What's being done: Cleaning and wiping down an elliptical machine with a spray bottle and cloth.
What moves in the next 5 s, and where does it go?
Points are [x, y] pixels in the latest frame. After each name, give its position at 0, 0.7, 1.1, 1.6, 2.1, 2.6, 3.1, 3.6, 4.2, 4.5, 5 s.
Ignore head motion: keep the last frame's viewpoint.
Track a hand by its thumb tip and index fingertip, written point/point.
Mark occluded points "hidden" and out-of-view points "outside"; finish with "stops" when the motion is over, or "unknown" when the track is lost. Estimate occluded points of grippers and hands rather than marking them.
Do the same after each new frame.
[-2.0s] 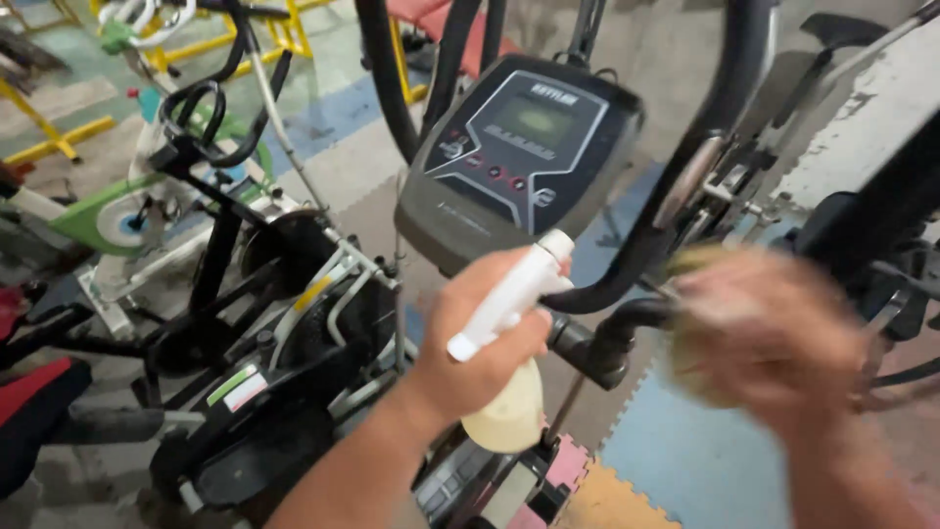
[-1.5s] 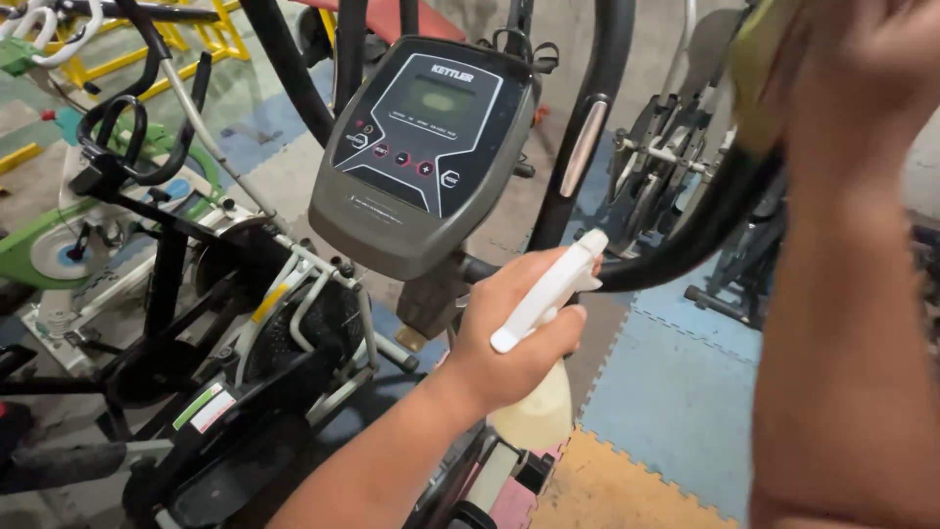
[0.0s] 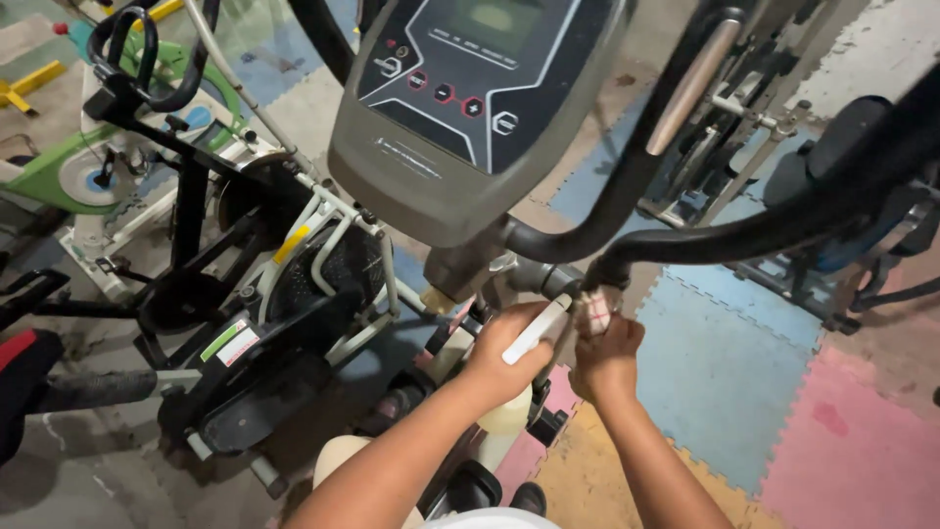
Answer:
spray bottle with white trigger head and pale yellow liquid: [517, 373] [506, 373] [498, 394] [530, 398] [536, 393] [547, 395] [539, 385] [619, 353] [732, 347] [729, 340] [704, 337]
checked yellowish cleaning cloth: [593, 320] [550, 256] [538, 262] [576, 305] [647, 305] [614, 326] [706, 310] [840, 217] [801, 229] [807, 231] [800, 235]
left hand: [546, 343]/[554, 309] [530, 346]/[533, 324] [524, 371]/[532, 345] [560, 377]/[569, 343] [566, 371]/[573, 338] [574, 373]/[578, 339] [562, 355]/[566, 319] [648, 320]/[660, 274] [780, 306]/[793, 251] [774, 298]/[788, 247] [741, 297]/[751, 237]
right hand: [586, 339]/[602, 319] [525, 245]/[532, 221] [519, 250]/[521, 246] [580, 340]/[564, 310] [648, 307]/[678, 284] [603, 324]/[604, 303] [743, 298]/[734, 290] [785, 215]/[915, 178] [759, 226]/[823, 183] [770, 230]/[840, 176] [765, 226]/[832, 179]

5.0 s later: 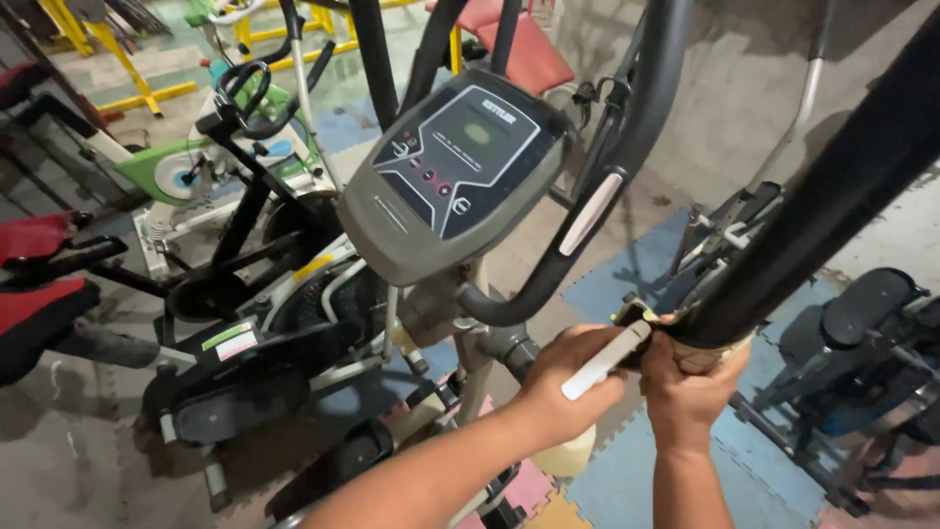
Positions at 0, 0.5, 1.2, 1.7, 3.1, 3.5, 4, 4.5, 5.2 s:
spray bottle with white trigger head and pale yellow liquid: [579, 407] [581, 427] outside [579, 487] [598, 417] [601, 445] [562, 452] [474, 469] [416, 475]
checked yellowish cleaning cloth: [687, 347] [685, 344] [685, 337] [676, 363] [825, 224] [724, 311] [734, 327] [625, 390] [516, 354]
left hand: [615, 380]/[630, 333] [629, 397]/[640, 355] [573, 523]/[578, 460] [625, 436]/[627, 377] [628, 375]/[622, 342] [622, 400]/[617, 361] [585, 408]/[584, 382] [496, 428]/[490, 395] [434, 436]/[422, 399]
right hand: [661, 333]/[717, 307] [661, 333]/[704, 314] [652, 328]/[697, 320] [660, 339]/[708, 317] [753, 269]/[911, 226] [695, 352]/[693, 326] [661, 367]/[650, 330] [601, 397]/[555, 381] [508, 378]/[506, 347]

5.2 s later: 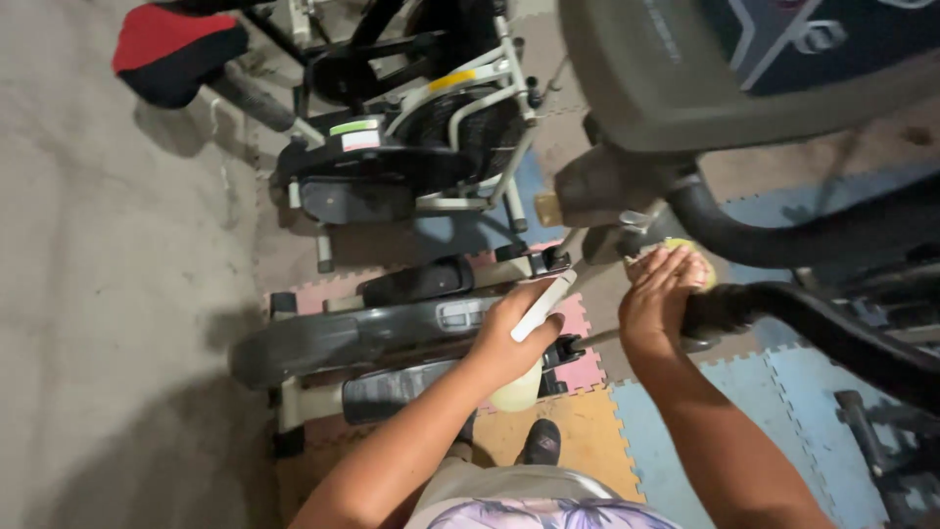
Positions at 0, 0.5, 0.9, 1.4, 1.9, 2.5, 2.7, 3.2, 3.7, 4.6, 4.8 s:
spray bottle with white trigger head and pale yellow liquid: [526, 350] [489, 324] [463, 336] [478, 327] [494, 303] [479, 276] [469, 284] [459, 266] [453, 275] [466, 293] [487, 301]
checked yellowish cleaning cloth: [673, 264] [581, 174] [584, 212] [574, 305] [588, 331] [567, 162] [569, 213] [557, 188] [610, 180] [570, 180] [572, 191]
left hand: [558, 320]/[560, 277] [511, 285]/[507, 244] [490, 301]/[483, 262] [514, 293]/[520, 252] [529, 267]/[525, 252] [507, 235]/[507, 210] [497, 247]/[501, 224] [483, 225]/[481, 199] [477, 235]/[479, 208] [495, 257]/[500, 223] [517, 265]/[523, 233]
right hand: [649, 287]/[664, 252] [582, 224]/[561, 180] [569, 239]/[566, 213] [581, 317]/[579, 282] [598, 333]/[614, 301] [534, 189]/[538, 156] [571, 243]/[565, 214] [552, 226]/[542, 196] [521, 174]/[551, 170] [512, 190]/[519, 172] [545, 226]/[547, 190]

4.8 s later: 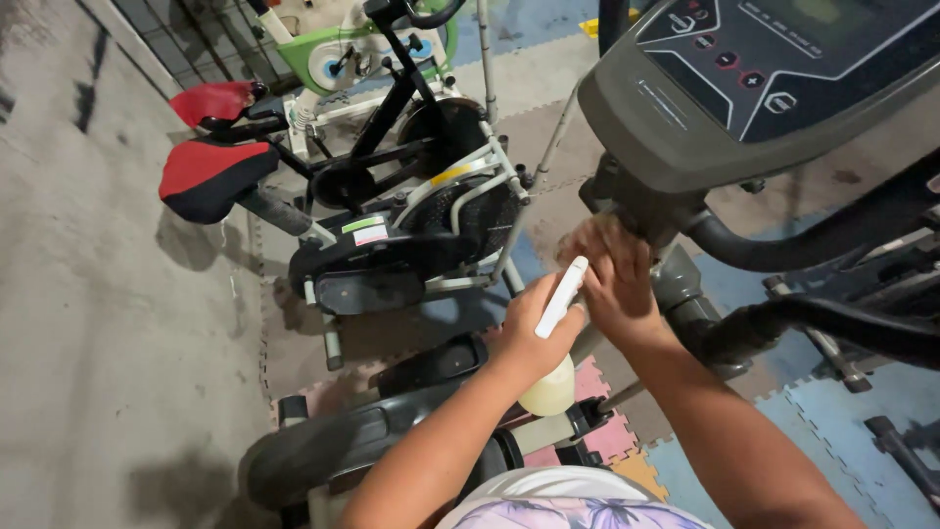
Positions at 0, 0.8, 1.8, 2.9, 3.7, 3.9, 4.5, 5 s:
spray bottle with white trigger head and pale yellow liquid: [552, 344] [556, 334] [530, 308] [525, 334] [516, 435] [519, 444] [556, 412] [547, 387]
checked yellowish cleaning cloth: [599, 242] [615, 236] [616, 255] [604, 246] [577, 426] [580, 436] [577, 380] [576, 341]
left hand: [575, 307]/[574, 279] [577, 297]/[577, 272] [545, 270]/[540, 247] [549, 303]/[542, 272] [537, 408]/[534, 386] [540, 421]/[534, 404] [562, 394]/[563, 385] [559, 377]/[547, 367]
right hand: [580, 276]/[578, 244] [620, 265]/[608, 234] [628, 261]/[627, 256] [605, 298]/[587, 271] [591, 434]/[582, 418] [597, 446]/[584, 433] [583, 456]/[569, 427] [580, 360]/[576, 338]

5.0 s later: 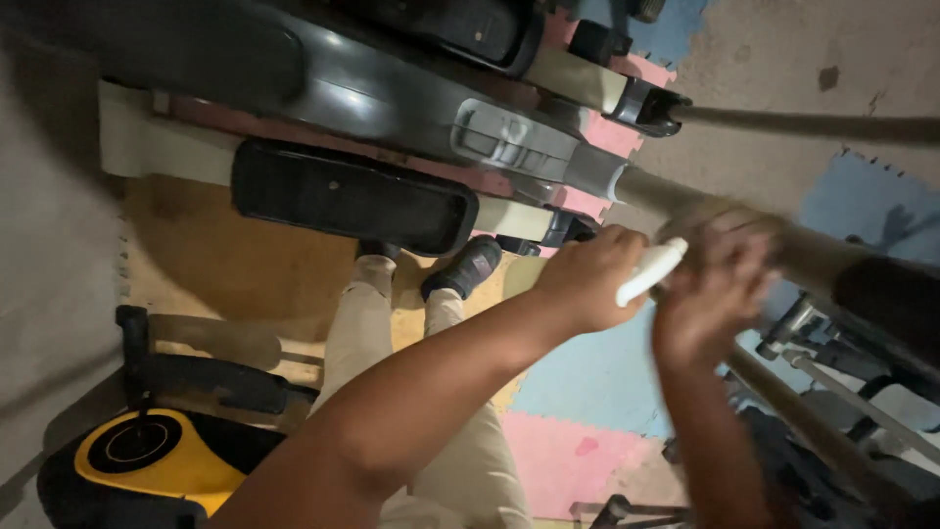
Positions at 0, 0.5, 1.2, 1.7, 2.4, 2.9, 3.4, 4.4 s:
spray bottle with white trigger head and pale yellow liquid: [609, 279] [539, 251] [583, 255] [561, 262] [571, 275] [616, 368] [650, 439] [604, 386]
checked yellowish cleaning cloth: [712, 232] [691, 194] [767, 197] [731, 200] [683, 181] [837, 303] outside [835, 402]
left hand: [645, 291]/[642, 250] [568, 261]/[570, 221] [616, 272]/[624, 223] [590, 279]/[597, 232] [602, 292]/[613, 241] [670, 405]/[707, 333] [705, 490]/[769, 436] [633, 414]/[655, 368]
right hand: [684, 262]/[718, 228] [648, 214]/[669, 178] [737, 194]/[758, 190] [706, 222]/[723, 192] [659, 213]/[652, 175] [829, 373]/[792, 308] outside [722, 404]/[799, 379]

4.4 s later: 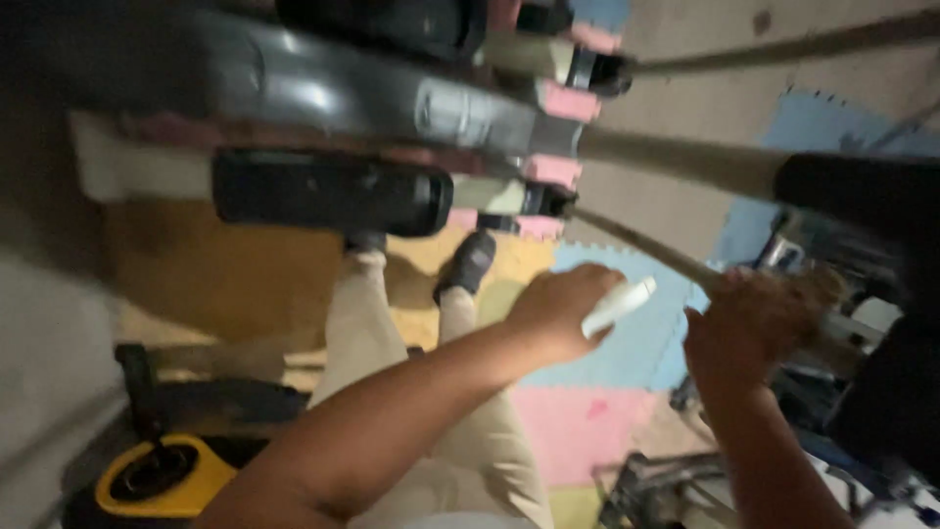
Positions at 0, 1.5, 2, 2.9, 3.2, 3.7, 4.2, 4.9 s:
spray bottle with white trigger head and pale yellow liquid: [580, 309] [440, 242] [293, 199] outside outside outside outside outside
checked yellowish cleaning cloth: [786, 294] [577, 239] [423, 197] outside [389, 58] outside [329, 62] [292, 34]
left hand: [608, 327]/[622, 284] [468, 229]/[449, 206] [300, 168]/[284, 148] outside outside outside outside outside
right hand: [693, 316]/[754, 281] [607, 269]/[603, 263] [445, 219]/[434, 186] [96, 16]/outside [383, 66]/[395, 53] [87, 6]/outside [321, 103]/[310, 70] [279, 64]/[287, 23]

